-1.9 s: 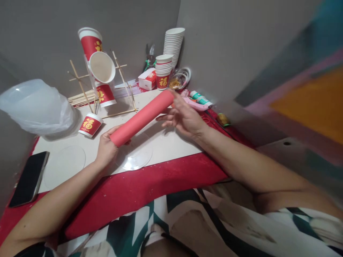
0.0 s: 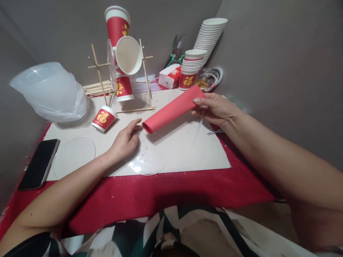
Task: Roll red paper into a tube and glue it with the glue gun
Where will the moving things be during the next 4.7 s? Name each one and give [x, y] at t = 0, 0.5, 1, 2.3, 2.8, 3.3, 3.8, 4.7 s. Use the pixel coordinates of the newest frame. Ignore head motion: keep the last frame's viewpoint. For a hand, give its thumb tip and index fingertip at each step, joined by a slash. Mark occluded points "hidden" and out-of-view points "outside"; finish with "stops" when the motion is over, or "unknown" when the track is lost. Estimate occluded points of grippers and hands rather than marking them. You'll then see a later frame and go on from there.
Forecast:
red paper sheet: [174, 109] [169, 116] [161, 115] [159, 117] [159, 117] [159, 117] [159, 117] [156, 117]
left hand: [136, 139]/[143, 120] [137, 140]/[146, 124] [141, 143]/[150, 127] [147, 116]/[159, 99] [148, 117]/[159, 101] [149, 118]/[160, 103] [148, 118]/[159, 104] [152, 111]/[155, 100]
right hand: [189, 101]/[191, 98] [181, 105]/[184, 102] [172, 99]/[177, 90] [165, 102]/[167, 97] stops

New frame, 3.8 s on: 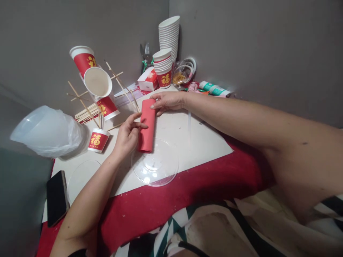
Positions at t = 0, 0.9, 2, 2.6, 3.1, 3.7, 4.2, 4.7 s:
red paper sheet: [147, 126] [147, 126] [151, 98] [153, 110] [158, 112] [168, 120] [169, 114] [169, 115]
left hand: [137, 131]/[142, 115] [139, 123]/[139, 112] [132, 120]/[132, 110] [136, 124]/[135, 121] [137, 125]/[136, 122] [138, 128]/[142, 121] [139, 128]/[140, 123] [138, 127]/[139, 122]
right hand: [149, 110]/[149, 105] [149, 110]/[148, 105] [164, 86]/[167, 80] [181, 86]/[175, 92] [187, 89]/[193, 88] [179, 117]/[185, 110] [184, 110]/[191, 99] [187, 109]/[191, 101]

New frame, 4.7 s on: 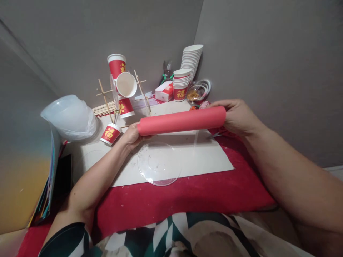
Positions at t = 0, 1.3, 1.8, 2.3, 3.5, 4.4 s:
red paper sheet: [182, 121] [193, 121] [184, 109] [178, 111] [177, 113] [178, 114]
left hand: [152, 126]/[152, 123] [153, 129]/[154, 130] [150, 128]/[152, 127] [152, 128]/[154, 128] [151, 127]/[155, 121] [147, 137]/[152, 125]

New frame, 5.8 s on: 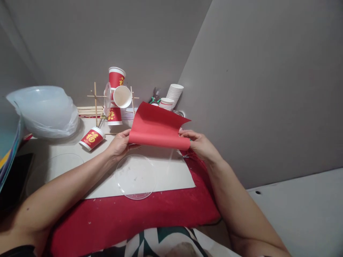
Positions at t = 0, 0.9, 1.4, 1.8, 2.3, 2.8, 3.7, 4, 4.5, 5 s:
red paper sheet: [159, 128] [158, 131] [158, 128] [159, 131] [159, 132] [157, 132] [155, 132] [155, 132] [158, 133] [159, 138]
left hand: [141, 137]/[141, 132] [141, 140]/[141, 134] [140, 139]/[141, 135] [139, 140]/[140, 137] [138, 140]/[140, 138] [138, 142]/[140, 140] stops
right hand: [178, 143]/[180, 139] [175, 144]/[180, 137] [176, 141]/[175, 135] [176, 141]/[178, 138] [176, 141]/[179, 140] [174, 144]/[174, 140] [172, 146]/[173, 141] stops

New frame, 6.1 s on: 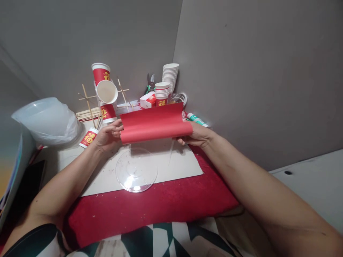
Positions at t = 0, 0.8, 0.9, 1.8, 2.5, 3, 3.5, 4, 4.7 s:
red paper sheet: [154, 124] [156, 139] [156, 139] [151, 146] [155, 157] [154, 152] [151, 149] [152, 140] [152, 143]
left hand: [121, 131]/[127, 121] [127, 137]/[133, 135] [129, 140]/[135, 137] [130, 133]/[130, 130] [135, 140]/[136, 125] [133, 134]/[133, 130] [132, 132]/[131, 130] [127, 125]/[126, 133] [138, 138]/[140, 136]
right hand: [172, 133]/[171, 132] [172, 141]/[173, 142] [171, 141]/[171, 142] unknown

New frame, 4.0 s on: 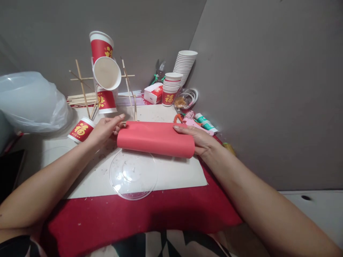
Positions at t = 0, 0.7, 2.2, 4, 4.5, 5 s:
red paper sheet: [154, 139] [155, 144] [153, 144] [155, 147] [155, 146] hidden
left hand: [127, 118]/[124, 128] [139, 137]/[141, 133] [139, 140]/[139, 141] [129, 132]/[127, 127] unknown
right hand: [172, 128]/[171, 129] [171, 133]/[171, 137] [153, 127]/[136, 121] [153, 132]/[140, 129] [156, 130]/[141, 124] [174, 128]/[180, 92]

